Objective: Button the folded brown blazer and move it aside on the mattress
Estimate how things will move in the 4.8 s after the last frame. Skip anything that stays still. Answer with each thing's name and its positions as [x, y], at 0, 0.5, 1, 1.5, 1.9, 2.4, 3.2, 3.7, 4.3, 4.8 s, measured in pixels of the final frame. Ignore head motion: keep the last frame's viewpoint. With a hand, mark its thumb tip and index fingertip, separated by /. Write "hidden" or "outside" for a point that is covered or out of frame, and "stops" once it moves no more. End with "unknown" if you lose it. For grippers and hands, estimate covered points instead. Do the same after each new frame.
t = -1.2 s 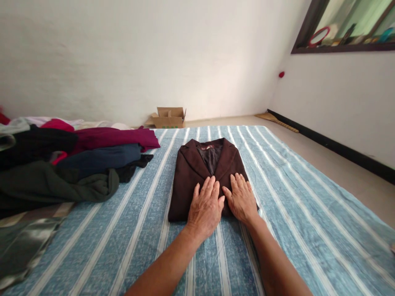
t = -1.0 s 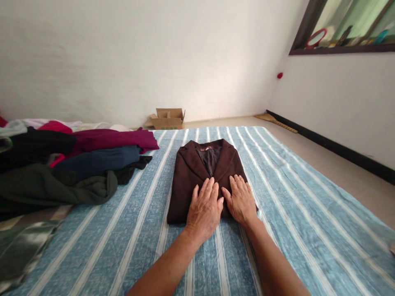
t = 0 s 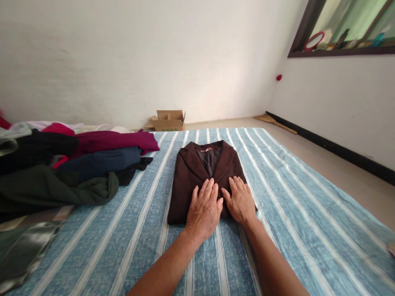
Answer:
left hand: [220, 199]/[218, 185] [220, 200]/[218, 186] [223, 200]/[218, 186] [225, 202]/[219, 186] [214, 191]/[218, 188] [212, 191]/[218, 189] [217, 198]/[219, 195] [217, 200]/[219, 202] [217, 200]/[218, 205] [215, 198]/[217, 202]
right hand: [224, 190]/[230, 179] [224, 189]/[230, 179] [224, 190]/[230, 179] [224, 190]/[230, 179] [225, 190]/[228, 181] [219, 195]/[217, 195] [221, 196]/[220, 198] [221, 195]/[220, 197] [221, 195]/[220, 197] [218, 195]/[218, 203]

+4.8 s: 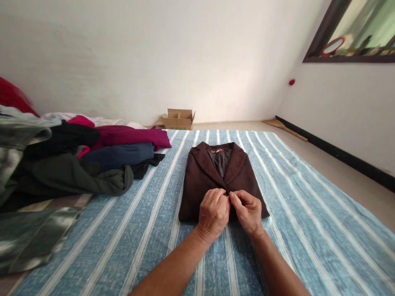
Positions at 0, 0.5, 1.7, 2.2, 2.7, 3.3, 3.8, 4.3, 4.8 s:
left hand: [227, 198]/[229, 202] [225, 196]/[228, 200] [225, 195]/[228, 196] [224, 193]/[228, 196] [215, 183]/[220, 196] [210, 180]/[216, 186] [229, 192]/[224, 181] [188, 169]/[186, 171] [193, 170]/[190, 172]
right hand: [231, 195]/[230, 203] [231, 195]/[229, 203] [247, 186]/[234, 195] [255, 182]/[238, 192] [250, 184]/[237, 193] [249, 183]/[237, 193] [247, 184]/[236, 194] [243, 185]/[235, 194] [243, 184]/[236, 194]

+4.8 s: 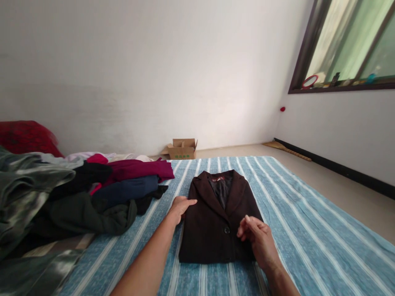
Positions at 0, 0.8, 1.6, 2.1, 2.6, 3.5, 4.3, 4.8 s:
folded brown blazer: [221, 215] [220, 215] [223, 208] [251, 177] [273, 174] [271, 177] stops
left hand: [198, 201]/[195, 203] [198, 197]/[194, 201] [203, 190]/[202, 183] [229, 160]/[226, 154] [250, 167]/[247, 164] [254, 173]/[250, 171] [249, 160]/[247, 157] [251, 158]/[249, 156]
right hand: [246, 217]/[241, 228] [246, 198]/[251, 204] [246, 195]/[239, 183] [267, 162]/[259, 154] unknown

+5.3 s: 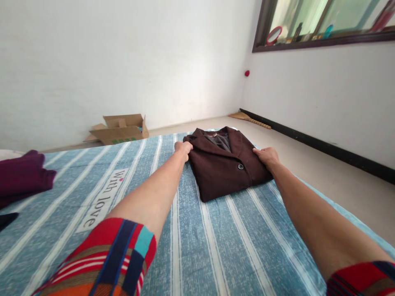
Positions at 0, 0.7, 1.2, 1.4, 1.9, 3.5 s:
right hand: [254, 150]/[257, 158] [219, 160]/[223, 155] [214, 174]/[218, 165] [212, 191]/[218, 188] outside/[116, 292] outside

